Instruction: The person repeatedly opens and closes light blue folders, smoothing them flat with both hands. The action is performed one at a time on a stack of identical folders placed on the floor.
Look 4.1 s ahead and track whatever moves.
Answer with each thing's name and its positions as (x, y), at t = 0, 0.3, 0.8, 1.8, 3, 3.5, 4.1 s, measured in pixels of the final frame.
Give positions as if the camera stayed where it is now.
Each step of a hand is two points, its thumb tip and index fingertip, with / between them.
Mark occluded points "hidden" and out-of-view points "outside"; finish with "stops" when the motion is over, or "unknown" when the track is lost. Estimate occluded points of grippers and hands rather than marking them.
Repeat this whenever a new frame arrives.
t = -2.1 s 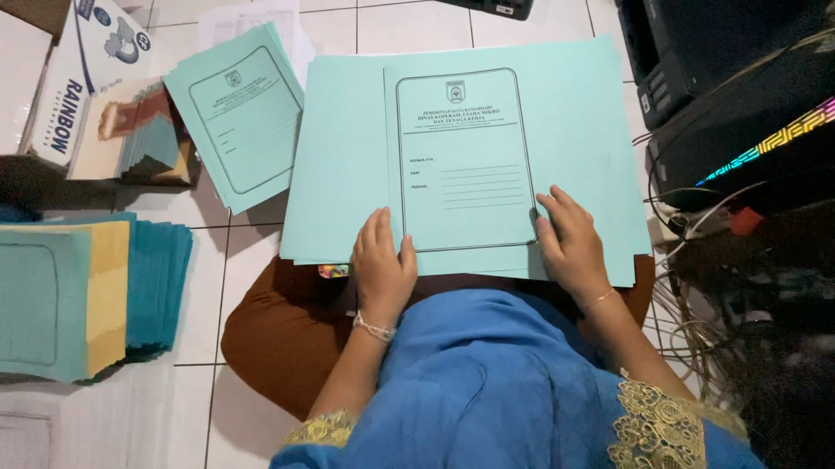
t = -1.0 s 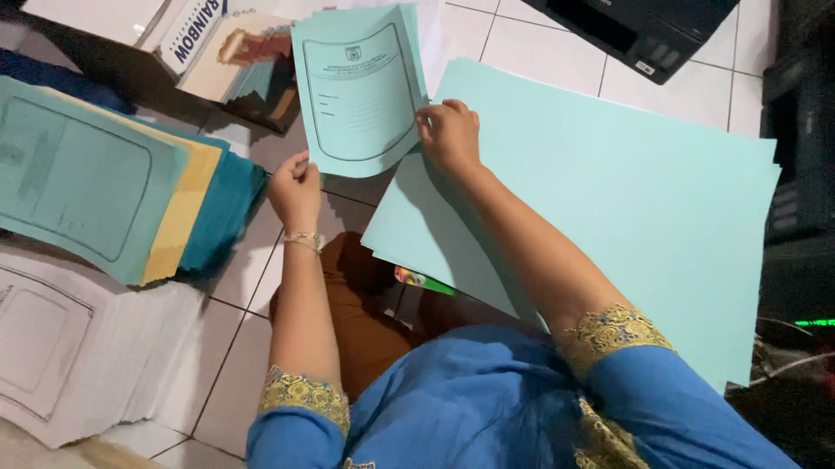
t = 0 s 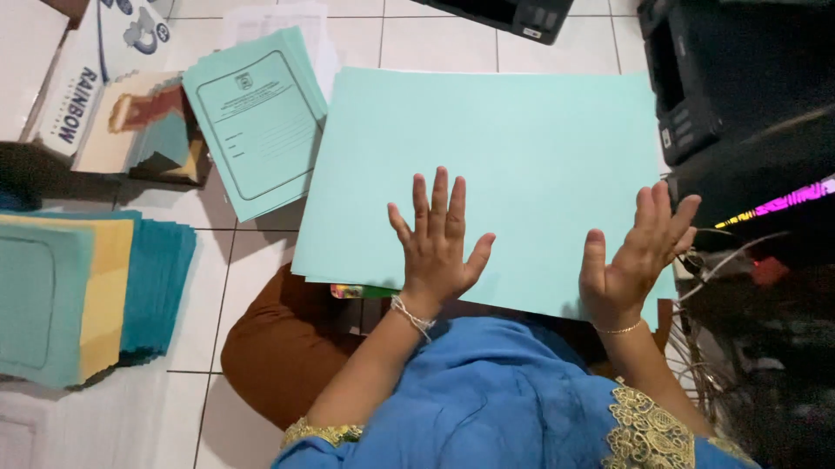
light blue printed folder: (483, 189) (483, 182) (475, 183) (493, 186) (497, 176) (471, 172) (473, 180)
left hand: (493, 232)/(461, 181) (504, 261)/(463, 201) (510, 258)/(466, 199) (507, 263)/(488, 209) (513, 304)/(486, 219) (506, 293)/(481, 220) (512, 296)/(484, 229)
right hand: (596, 231)/(645, 194) (569, 247)/(603, 219) (592, 100)/(626, 83) (580, 228)/(615, 200) (696, 173)/(657, 161) (582, 71)/(615, 58) (570, 275)/(610, 241)

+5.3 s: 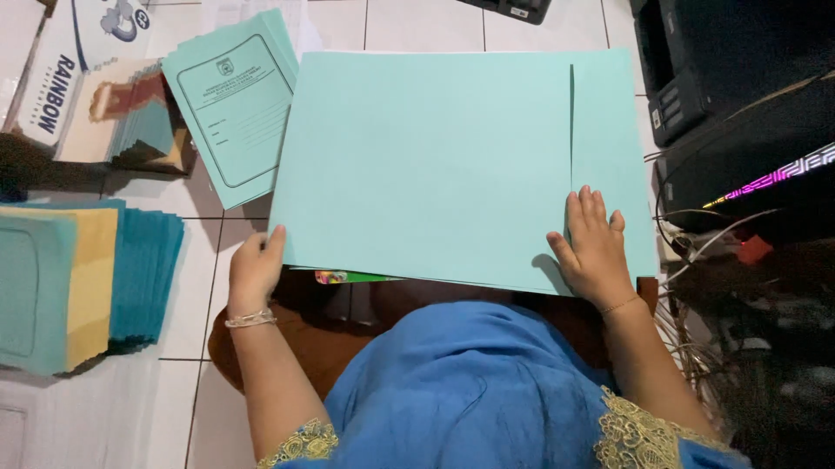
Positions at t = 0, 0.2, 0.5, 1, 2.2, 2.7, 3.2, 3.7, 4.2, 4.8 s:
light blue printed folder: (437, 169) (410, 164) (436, 167) (491, 159) (490, 183) (490, 180) (493, 183) (493, 182) (490, 182) (486, 178)
left hand: (283, 226)/(273, 240) (252, 222)/(238, 215) (392, 191)/(385, 162) (489, 168)/(452, 125) (471, 86)/(437, 62) (478, 266)/(457, 214) (486, 256)/(452, 208) (487, 150)/(459, 113) (484, 264)/(460, 212) (490, 266)/(491, 224)
right hand: (547, 234)/(571, 196) (524, 222)/(544, 187) (560, 190)/(559, 161) (642, 158)/(604, 139) (521, 258)/(532, 219) (514, 151)/(537, 120) (522, 254)/(543, 215) (519, 267)/(537, 228) (518, 91)/(543, 61) (491, 271)/(494, 230)

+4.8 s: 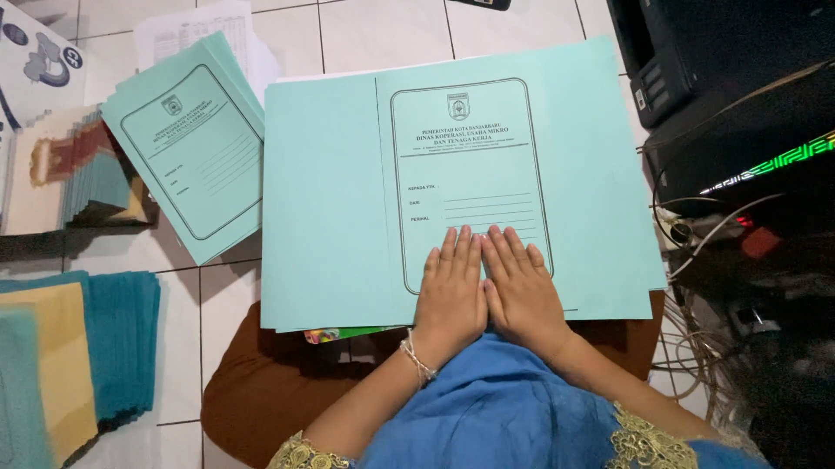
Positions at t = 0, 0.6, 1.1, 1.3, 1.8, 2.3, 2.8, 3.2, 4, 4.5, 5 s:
light blue printed folder: (467, 189) (470, 188) (469, 193) (467, 192) (466, 183) (465, 188) (463, 185) (465, 182) (470, 186) (469, 174) (465, 166)
left hand: (483, 282)/(478, 238) (442, 272)/(415, 230) (457, 255)/(418, 214) (444, 129)/(405, 96) (467, 273)/(440, 226) (467, 275)/(439, 228) (443, 261)/(415, 222) (443, 255)/(411, 216) (436, 159)/(404, 126) (439, 238)/(410, 203) (413, 266)/(392, 271)
right hand: (485, 283)/(482, 241) (502, 86)/(515, 52) (522, 260)/(536, 218) (519, 254)/(534, 213) (493, 153)/(514, 121) (521, 224)/(532, 184) (503, 260)/(511, 221) (491, 80)/(504, 47) (521, 239)/(534, 199) (524, 223)/(538, 186) (569, 242)/(580, 222)

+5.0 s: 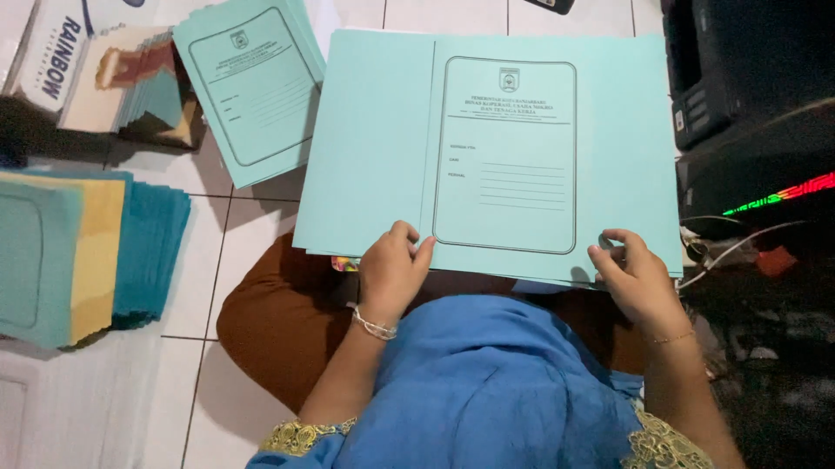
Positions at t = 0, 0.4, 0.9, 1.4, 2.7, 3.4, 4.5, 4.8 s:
light blue printed folder: (506, 156) (422, 144) (236, 90) (242, 87) stops
light blue printed folder: (372, 150) (372, 150) (372, 150) (372, 150) (485, 162) (490, 171) (492, 171) (481, 168)
left hand: (437, 243)/(415, 244) (359, 233)/(354, 229) (217, 163)/(213, 162) (280, 154)/(234, 141) (505, 237)/(463, 184) (522, 186)/(493, 134) (526, 109)/(494, 69) (523, 248)/(505, 191)
right hand: (590, 250)/(604, 234) (502, 232)/(509, 183) (281, 123)/(304, 120) (369, 156)/(355, 120) (582, 174)/(629, 150) (580, 255)/(625, 227) (574, 302)/(614, 260) (584, 149)/(622, 123)

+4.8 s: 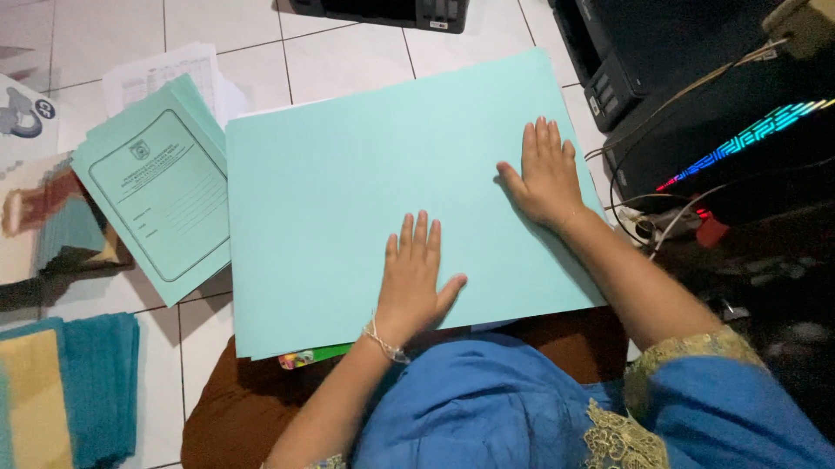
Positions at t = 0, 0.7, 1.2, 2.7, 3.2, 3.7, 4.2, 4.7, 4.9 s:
light blue printed folder: (407, 208) (415, 203) (401, 205) (395, 204) (354, 207) (327, 204) (361, 206) (404, 175) (407, 180)
left hand: (467, 276)/(435, 225) (464, 297)/(437, 242) (467, 301)/(439, 245) (465, 294)/(436, 239) (353, 268)/(308, 234) (113, 320)/(148, 315) (428, 315)/(391, 228) (512, 369)/(523, 294) (460, 298)/(462, 240)
right hand: (500, 164)/(530, 128) (594, 32)/(564, 84) (519, 227)/(543, 181) (490, 158)/(523, 121) (455, 255)/(479, 205) (444, 248)/(464, 201) (457, 243)/(467, 193) (538, 204)/(500, 168) (583, 188)/(509, 165)

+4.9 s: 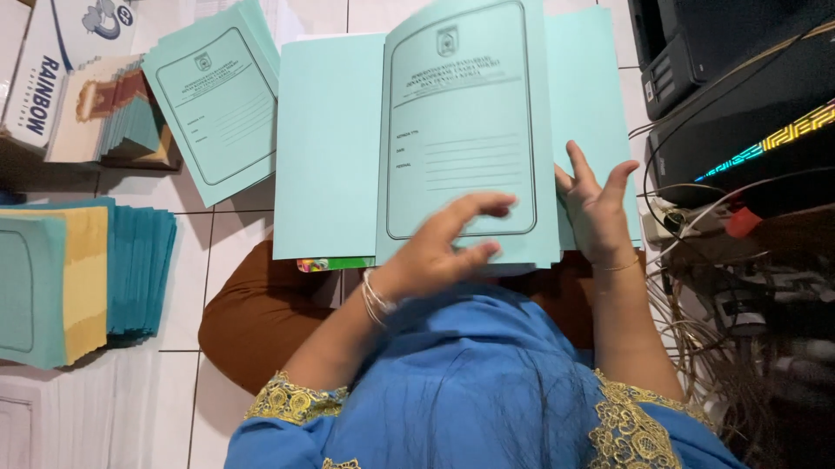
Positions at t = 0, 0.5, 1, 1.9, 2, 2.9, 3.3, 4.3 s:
light blue printed folder: (463, 137) (466, 151) (470, 164) (478, 168) (477, 169) (476, 165) (475, 168) (473, 173)
left hand: (498, 254)/(511, 199) (456, 162)/(415, 119) (452, 160)/(413, 119) (466, 256)/(449, 208) (465, 263)/(445, 215) (468, 242)/(458, 198) (452, 238)/(430, 195) (442, 92)/(413, 60)
right hand: (642, 171)/(566, 143) (490, 199)/(519, 152) (492, 62)/(526, 35) (502, 173)/(520, 137) (503, 105)/(521, 74) (489, 253)/(495, 213) (512, 106)/(530, 75) (509, 258)/(526, 214)

